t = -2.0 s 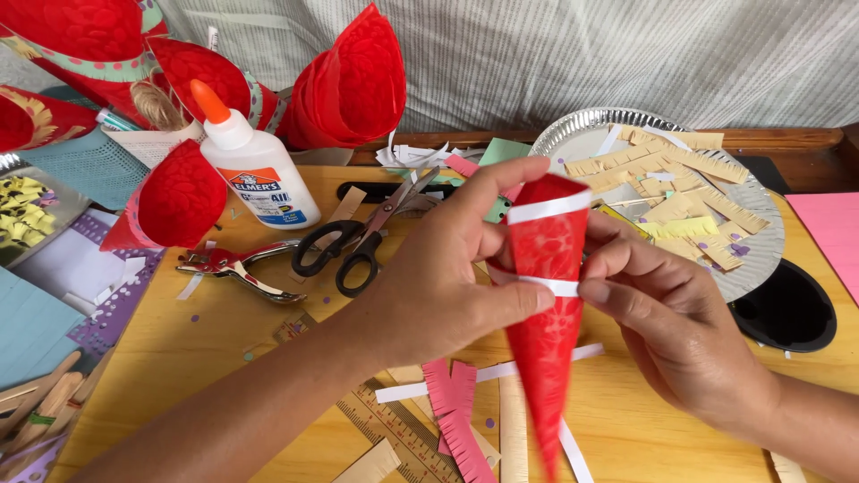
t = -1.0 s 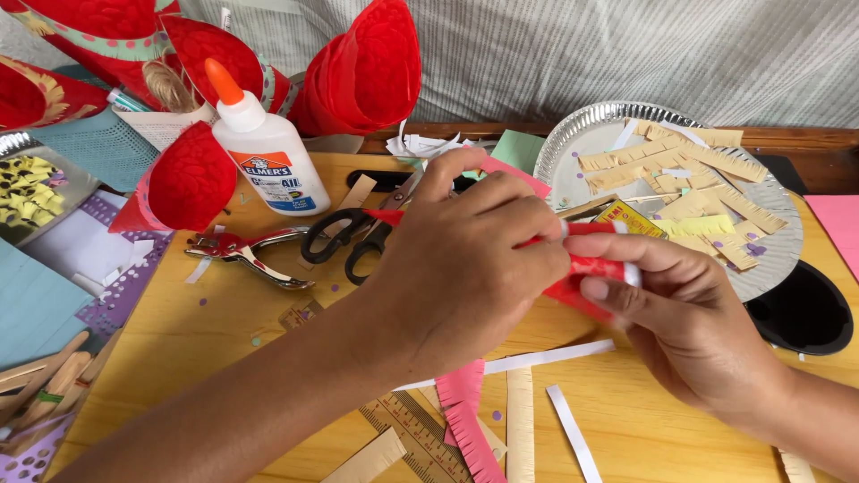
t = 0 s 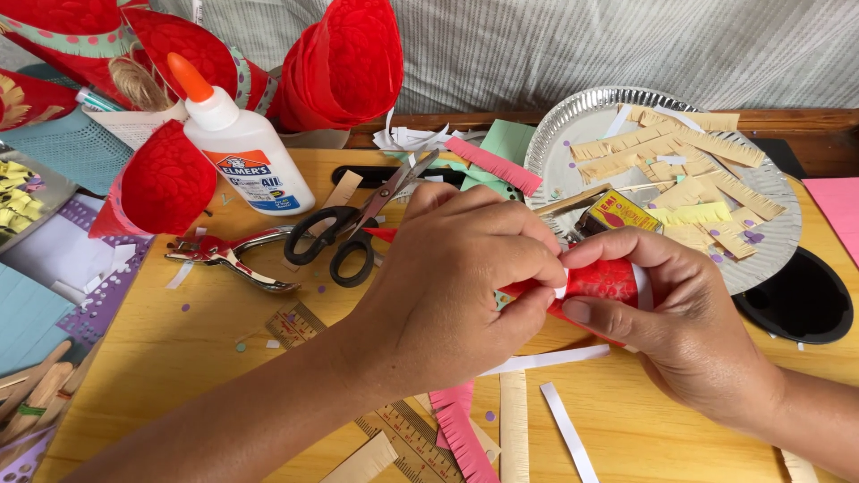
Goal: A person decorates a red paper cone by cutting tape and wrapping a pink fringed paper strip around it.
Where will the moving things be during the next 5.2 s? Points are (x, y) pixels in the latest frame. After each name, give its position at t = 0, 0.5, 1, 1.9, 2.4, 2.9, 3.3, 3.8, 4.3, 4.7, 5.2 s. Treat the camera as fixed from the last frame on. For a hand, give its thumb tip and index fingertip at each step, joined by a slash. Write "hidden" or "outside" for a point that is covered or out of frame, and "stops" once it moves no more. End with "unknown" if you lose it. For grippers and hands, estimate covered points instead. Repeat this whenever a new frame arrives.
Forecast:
left hand: (548, 284)/(557, 292) (548, 278)/(547, 296) (549, 275)/(550, 291) (530, 275)/(530, 312) (537, 290)/(515, 318) (534, 302)/(516, 322) (537, 296)/(519, 318) (533, 300)/(521, 311) (536, 281)/(521, 311) (530, 290)/(524, 313) (533, 302)/(528, 307)
right hand: (577, 313)/(568, 263) (575, 312)/(570, 268) (575, 307)/(577, 264) (564, 315)/(573, 259) (559, 320)/(569, 250) (553, 320)/(561, 252) (553, 320)/(563, 251) (554, 323)/(562, 251) (556, 322)/(562, 249) (553, 326)/(560, 251) (558, 330)/(565, 250)

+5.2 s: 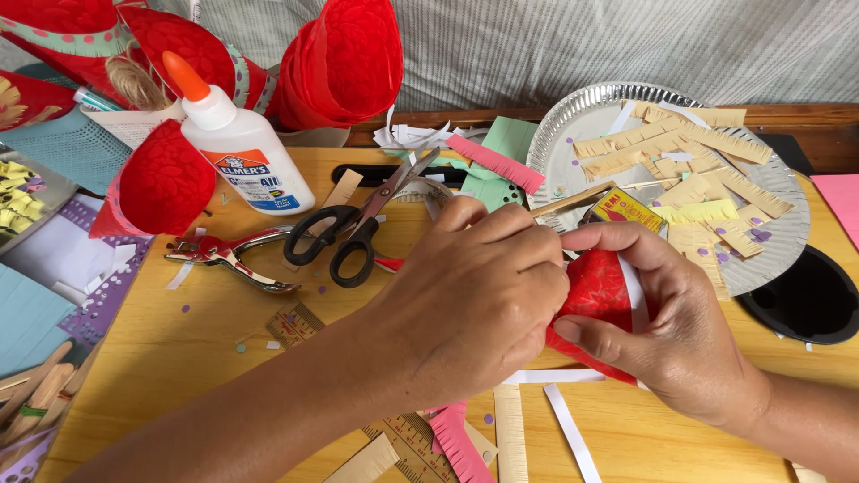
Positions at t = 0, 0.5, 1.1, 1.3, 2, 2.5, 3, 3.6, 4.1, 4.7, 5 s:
red paper cone: (591, 293) (588, 292) (586, 290) (587, 292) (593, 290) (583, 299) (543, 322) (579, 230) (582, 242) (591, 197) (591, 196)
long pink fringed paper strip: (454, 433) (454, 433) (454, 433) (454, 433) (454, 433) (454, 433) (454, 433) (454, 433) (454, 433) (437, 445) (432, 471)
white tape backing strip: hidden hidden hidden hidden hidden (550, 316) (470, 186) hidden hidden (461, 281) (461, 281)
left hand: (536, 301)/(531, 306) (538, 305)/(525, 314) (542, 306)/(526, 316) (542, 303)/(522, 311) (554, 291)/(539, 316) (540, 294)/(537, 294) (440, 174)/(430, 189) (324, 185)/(316, 218) (345, 320)/(342, 308) (441, 344)/(428, 353) (427, 397)/(423, 392)
right hand: (561, 329)/(568, 248) (558, 329)/(561, 245) (560, 338)/(557, 226) (560, 338)/(561, 223) (565, 334)/(560, 225) (561, 348)/(548, 208) (598, 352)/(601, 186) (618, 274)/(647, 135) (624, 250)/(662, 124) (641, 208)/(682, 108) (634, 216)/(676, 113)

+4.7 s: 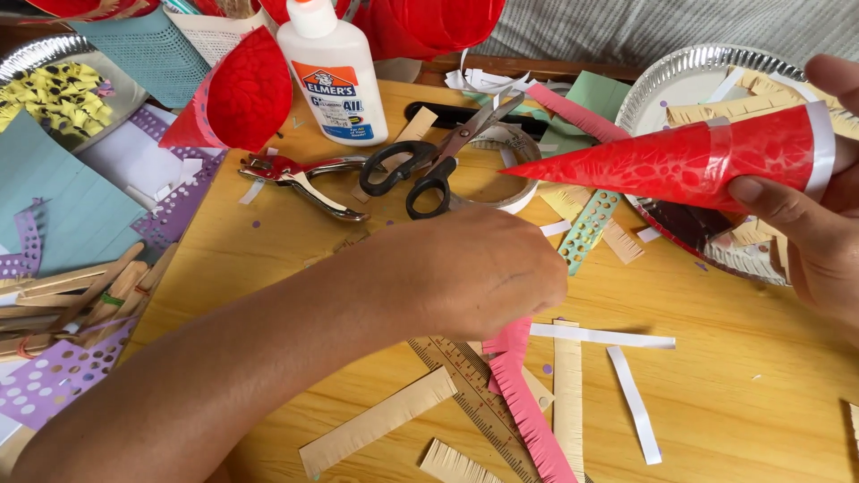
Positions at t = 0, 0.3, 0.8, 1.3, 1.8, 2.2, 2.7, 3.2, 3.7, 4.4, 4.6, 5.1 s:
red paper cone: (685, 164) (687, 162) (666, 179) (663, 179) (664, 177) (694, 143) (689, 150) (677, 165) (669, 191) (567, 361) (566, 364) (575, 358)
long pink fringed paper strip: (513, 380) (529, 396) (419, 247) (469, 238) (474, 281) (555, 257) (509, 273) (554, 307) (597, 288) (624, 311) (627, 313) (613, 296)
left hand: (510, 291)/(499, 297) (506, 334)/(507, 327) (457, 237)/(460, 212) (451, 238)/(459, 247) (495, 271)/(515, 271) (494, 249)/(524, 264) (479, 250)/(461, 268) (493, 273)/(501, 269) (554, 279)/(559, 292) (590, 306)/(599, 326) (597, 307)/(589, 333) (609, 326)/(573, 305)
right hand: (744, 179)/(816, 73) (735, 186)/(810, 77) (721, 202)/(777, 87) (718, 203)/(771, 92) (719, 200)/(777, 89) (743, 163)/(823, 69) (736, 165)/(808, 74) (724, 188)/(794, 88) (723, 218)/(775, 97) (646, 328)/(616, 310) (641, 321)/(615, 316) (638, 320)/(607, 323)

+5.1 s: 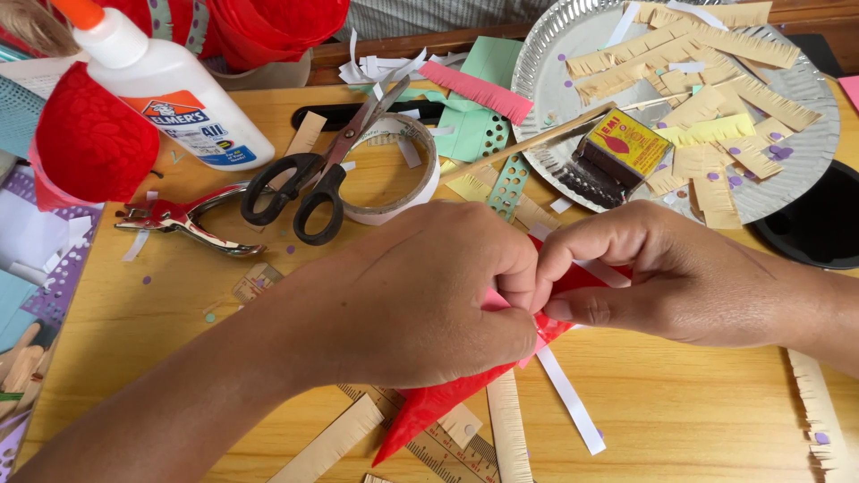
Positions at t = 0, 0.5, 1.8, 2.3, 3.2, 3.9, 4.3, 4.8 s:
red paper cone: (483, 369) (486, 367) (479, 369) (491, 357) (484, 369) (481, 369) (498, 376) (510, 360)
long pink fringed paper strip: (497, 301) (500, 298) (502, 297) (500, 313) (495, 329) (495, 330) (501, 315) (532, 317)
left hand: (515, 325)/(457, 318) (500, 323)/(460, 283) (508, 317)/(451, 303) (479, 304)/(479, 306) (471, 317)/(486, 304) (473, 311)/(489, 292) (516, 333)/(506, 333) (551, 275)/(514, 305)
right hand: (549, 309)/(519, 318) (552, 332)/(519, 317) (536, 347)/(545, 318) (531, 352)/(504, 302) (540, 365)/(491, 184) (521, 359)/(481, 185) (552, 362)/(512, 150) (569, 350)/(526, 117)

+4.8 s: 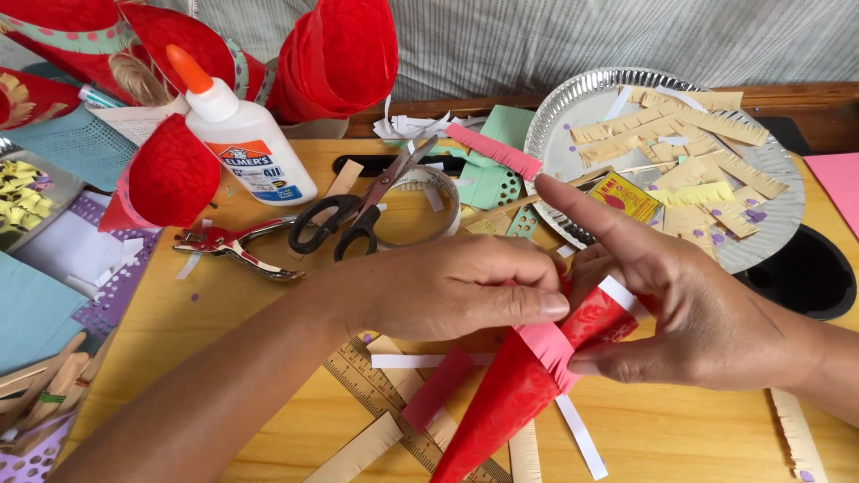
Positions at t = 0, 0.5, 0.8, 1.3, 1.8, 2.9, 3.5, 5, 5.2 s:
red paper cone: (523, 376) (516, 375) (519, 374) (518, 370) (515, 372) (521, 353) (519, 364) (556, 213) (594, 212)
long pink fringed paper strip: (542, 339) (519, 309) (524, 325) (528, 342) (515, 315) (537, 314) (537, 320) (597, 291) (582, 305)
left hand: (559, 303)/(527, 329) (558, 339)/(530, 338) (544, 336)/(532, 340) (532, 329)/(515, 326) (545, 334)/(522, 338) (528, 306)/(544, 266) (500, 295)/(535, 290) (614, 474)/(604, 471) (590, 230)/(570, 248)
right hand: (573, 372)/(540, 178) (551, 351)/(523, 195) (555, 362)/(513, 205) (570, 379)/(520, 215) (557, 362)/(522, 198) (580, 359)/(546, 199) (558, 362)/(552, 332) (609, 249)/(592, 228) (612, 277)/(601, 259)

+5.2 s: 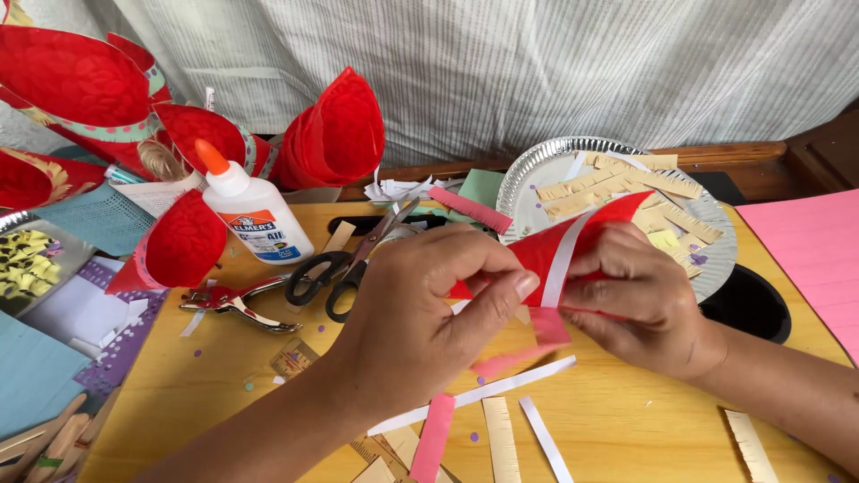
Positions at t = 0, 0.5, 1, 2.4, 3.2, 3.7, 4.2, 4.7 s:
red paper cone: (540, 262) (548, 263) (540, 266) (544, 278) (529, 291) (537, 298) (528, 305) (525, 303)
long pink fringed paper strip: (544, 342) (546, 372) (538, 379) (540, 402) (536, 407) (542, 409) (539, 398) (540, 399)
left hand: (527, 278)/(516, 292) (524, 305)/(528, 326) (509, 290)/(505, 329) (514, 320)/(499, 350) (500, 332)/(504, 363) (497, 341)/(493, 349) (511, 328)/(507, 346) (511, 324)/(513, 344)
right hand: (565, 316)/(557, 301) (552, 325)/(548, 308) (548, 327)/(545, 314) (538, 345)/(537, 337) (537, 348)/(536, 339) (540, 354)/(529, 343) stops

